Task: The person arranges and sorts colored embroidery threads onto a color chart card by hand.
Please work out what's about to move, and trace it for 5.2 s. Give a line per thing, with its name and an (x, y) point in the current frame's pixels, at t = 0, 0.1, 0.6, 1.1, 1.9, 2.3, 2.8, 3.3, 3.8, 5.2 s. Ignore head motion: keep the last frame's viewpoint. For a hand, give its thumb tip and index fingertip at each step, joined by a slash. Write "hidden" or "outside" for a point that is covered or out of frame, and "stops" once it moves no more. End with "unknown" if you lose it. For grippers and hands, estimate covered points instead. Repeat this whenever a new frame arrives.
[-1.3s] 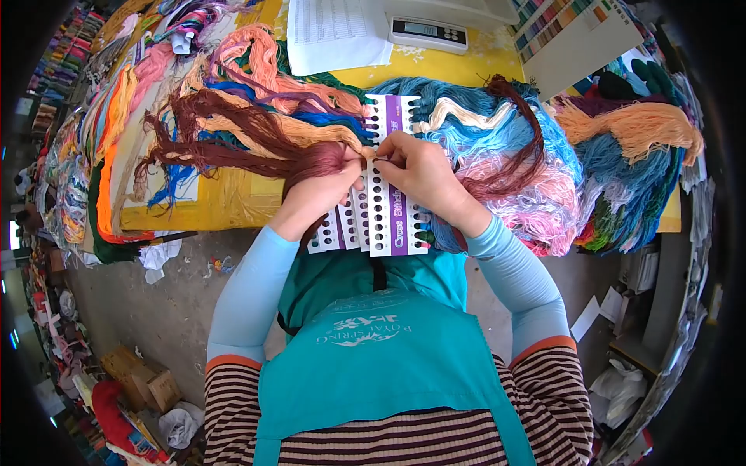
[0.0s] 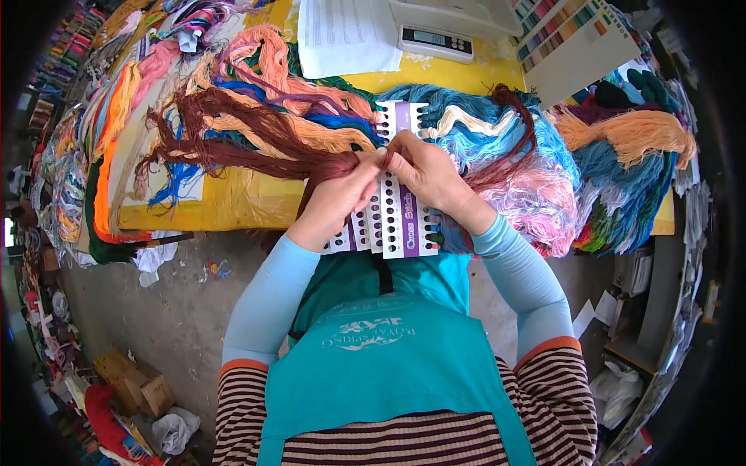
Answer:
thick maroon thread skein: (331, 170) (344, 171) (330, 165) (243, 243) (287, 193) (271, 177) (278, 176) (229, 184) (189, 183) (231, 306)
thin maroon thread bundle: (513, 160) (514, 157) (483, 141) (277, 185) (340, 171) (333, 163) (337, 162) (312, 178) (287, 134) (226, 157)
left hand: (380, 159)/(380, 179) (399, 167)/(404, 164) (359, 159)/(368, 163) (182, 194)/(190, 192) (320, 183)/(320, 174) (305, 177)/(301, 168) (315, 179)/(310, 166) (260, 185)/(258, 181) (182, 93)/(191, 93) (210, 333)/(193, 266)
right hand: (382, 157)/(395, 155) (384, 164)/(391, 153) (387, 147)/(389, 147) (392, 171)/(390, 148) (394, 157)/(392, 156) (398, 161)/(394, 156) (397, 151)/(394, 147) (388, 174)/(383, 157) (410, 163)/(393, 146) (251, 311)/(242, 301)

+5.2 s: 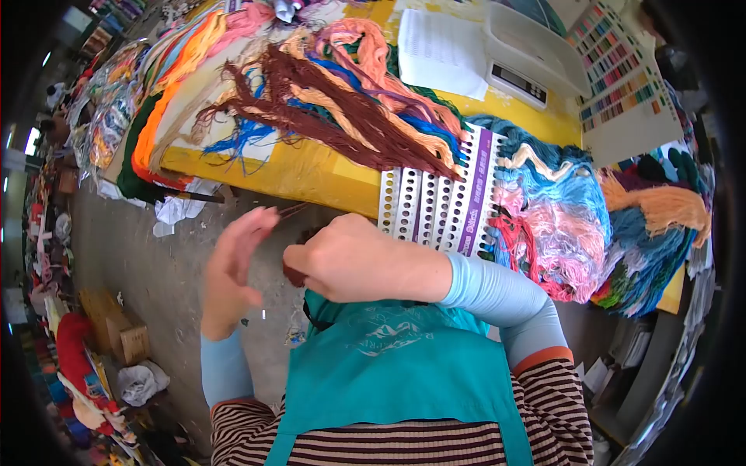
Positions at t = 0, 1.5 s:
thick maroon thread skein: (296, 268) (301, 285)
left hand: (275, 289)/(267, 216) (178, 352)/(279, 348)
right hand: (315, 279)/(310, 266) (364, 291)/(364, 218)

